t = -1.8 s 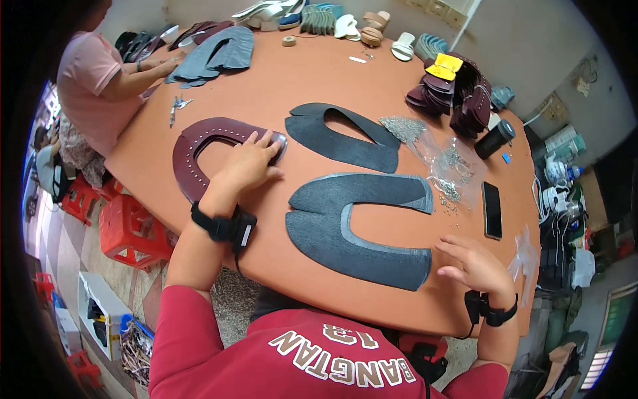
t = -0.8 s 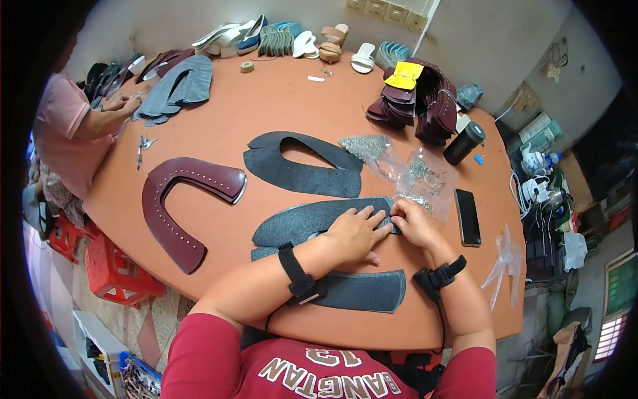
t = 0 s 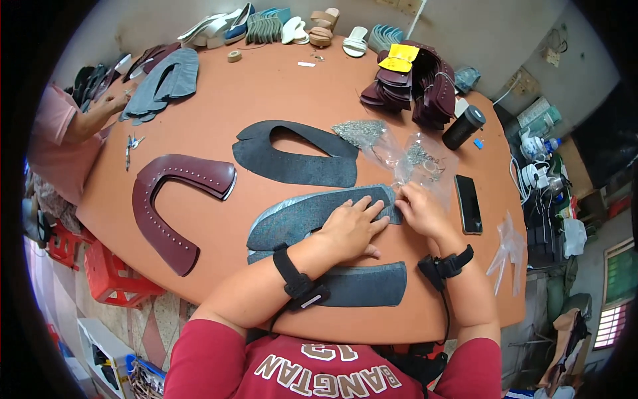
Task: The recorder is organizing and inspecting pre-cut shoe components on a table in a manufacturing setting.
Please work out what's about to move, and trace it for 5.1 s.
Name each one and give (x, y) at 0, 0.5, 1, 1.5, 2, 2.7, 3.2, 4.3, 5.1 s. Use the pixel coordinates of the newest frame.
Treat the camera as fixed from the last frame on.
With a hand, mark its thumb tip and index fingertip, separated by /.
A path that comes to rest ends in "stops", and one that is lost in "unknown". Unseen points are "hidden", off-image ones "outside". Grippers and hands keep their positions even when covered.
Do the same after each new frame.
dark grey U-shaped shoe upper: (289, 225) (287, 224) (285, 224) (285, 222) (289, 219) (298, 258) (293, 248) (282, 129) (277, 126)
clear plastic film scrap: hidden hidden hidden (393, 201) (387, 221) (507, 236) (511, 240) hidden hidden
left hand: (375, 256)/(386, 217) (375, 254)/(382, 211) (374, 253)/(381, 206) (370, 245)/(375, 200) (368, 243)/(375, 201) (359, 224)/(371, 197) (296, 223)/(295, 196) (270, 132)/(274, 105) (321, 174)/(326, 148)
right hand: (395, 207)/(398, 204) (397, 204)/(397, 204) (395, 208)/(397, 207) (393, 212)/(399, 206) (394, 227)/(398, 226) (515, 240)/(513, 239) (521, 241)/(521, 240) (374, 266)/(376, 255) (352, 191)/(348, 184)

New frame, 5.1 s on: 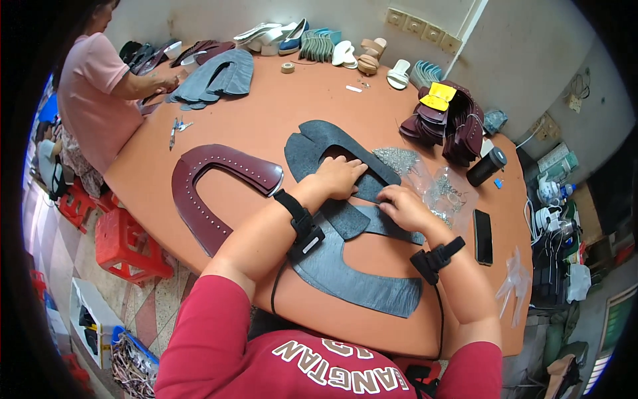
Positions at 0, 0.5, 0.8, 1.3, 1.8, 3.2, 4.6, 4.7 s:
left hand: (355, 191)/(362, 168) (359, 181)/(365, 167) (359, 185)/(364, 172) (360, 186)/(365, 172) (360, 186)/(365, 172) (360, 185)/(365, 171) (351, 200)/(348, 179) (350, 204)/(348, 183)
right hand: (381, 210)/(378, 203) (384, 186)/(382, 178) (388, 183)/(390, 182) (393, 182)/(395, 184) (392, 182)/(394, 183) (457, 209)/(460, 208) (422, 263)/(424, 257) (421, 261)/(424, 255)

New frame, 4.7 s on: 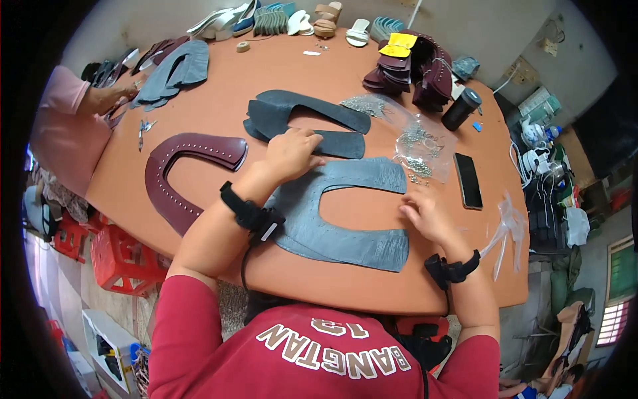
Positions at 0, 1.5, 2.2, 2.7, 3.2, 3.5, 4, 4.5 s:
left hand: (319, 164)/(313, 144) (384, 260)/(382, 254) (383, 259)/(381, 254) (382, 262)/(380, 255) (381, 261)/(381, 256) (381, 260)/(381, 255) (380, 265)/(380, 256) (384, 266)/(382, 253)
right hand: (403, 211)/(406, 205) (405, 267)/(406, 264) (408, 267)/(407, 262) (401, 267)/(404, 263) (407, 265)/(405, 260) (404, 267)/(405, 264) (402, 261)/(404, 256) (397, 247)/(400, 245)

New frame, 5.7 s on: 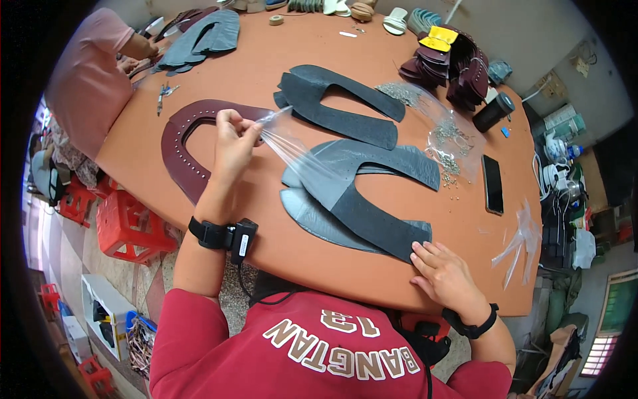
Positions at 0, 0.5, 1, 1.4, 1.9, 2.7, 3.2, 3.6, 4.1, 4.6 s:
dark grey U-shaped shoe upper: (329, 185) (304, 196) (298, 186) (315, 183) (317, 171) (309, 169) (312, 193) (304, 189) (305, 167) (303, 101)
clear plastic film strip: (294, 152) (295, 144) (322, 124) (321, 129) (346, 132) (567, 205) (539, 243) (527, 251) stops
left hand: (259, 122)/(242, 118) (269, 91)/(256, 82) (349, 263)/(346, 223) (350, 260)/(329, 205) (355, 235)/(319, 184) (336, 227)/(310, 181) (284, 238)/(306, 203) (294, 187)/(279, 167) (303, 142)/(294, 133) (292, 76)/(281, 69)
right hand: (416, 280)/(415, 257) (389, 234)/(387, 216) (322, 187)/(319, 180) (322, 150)/(324, 149) (365, 118)/(367, 127) (558, 206)/(557, 213) (539, 256)/(542, 257) (552, 279)/(555, 278) (556, 258)/(552, 267) (550, 241)/(551, 248)

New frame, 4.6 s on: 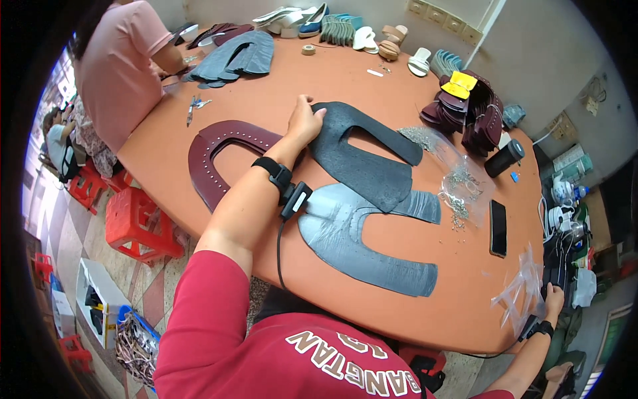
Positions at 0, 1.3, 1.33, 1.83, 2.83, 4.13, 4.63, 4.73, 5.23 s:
dark grey U-shaped shoe upper: (334, 221) (322, 215) stops
left hand: (324, 109)/(314, 101) (396, 292)/(398, 281) (397, 292)/(398, 281) (398, 285)/(396, 280) stops
right hand: (551, 284)/(551, 289) (424, 302)/(424, 295) (424, 302)/(424, 295) (426, 297)/(427, 293) (429, 295)/(430, 289) (426, 296)/(429, 294) (427, 291)/(429, 285) (426, 292)/(427, 286) (426, 286)/(428, 282)

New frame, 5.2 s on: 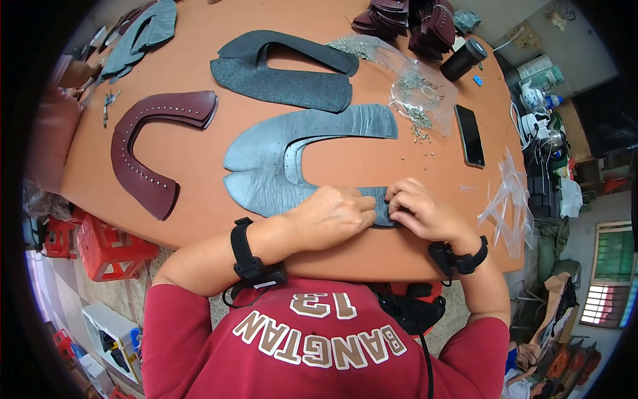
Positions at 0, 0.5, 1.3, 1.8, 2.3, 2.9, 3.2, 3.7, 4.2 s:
dark grey U-shaped shoe upper: (259, 168) (260, 167) (259, 169) (276, 155) (356, 138) (282, 162) (302, 160) (280, 144) (286, 141)
clear plastic film strip: hidden hidden (373, 189) (352, 164) (375, 48) (284, 171) (293, 142) (283, 129) (376, 97)
left hand: (358, 223)/(356, 220) (360, 224)/(358, 218) (365, 250)/(377, 216) (367, 259)/(377, 215) (370, 268)/(377, 226) (324, 252)/(326, 209) (327, 260)/(326, 215) (322, 206)/(308, 161) (327, 209)/(308, 154)
right hand: (396, 217)/(397, 212) (395, 223)/(397, 219) (380, 192)/(380, 187) (359, 128)/(356, 127) outside (292, 190)/(294, 161) (294, 123)/(305, 118) (288, 127)/(289, 117) (374, 51)/(370, 52)

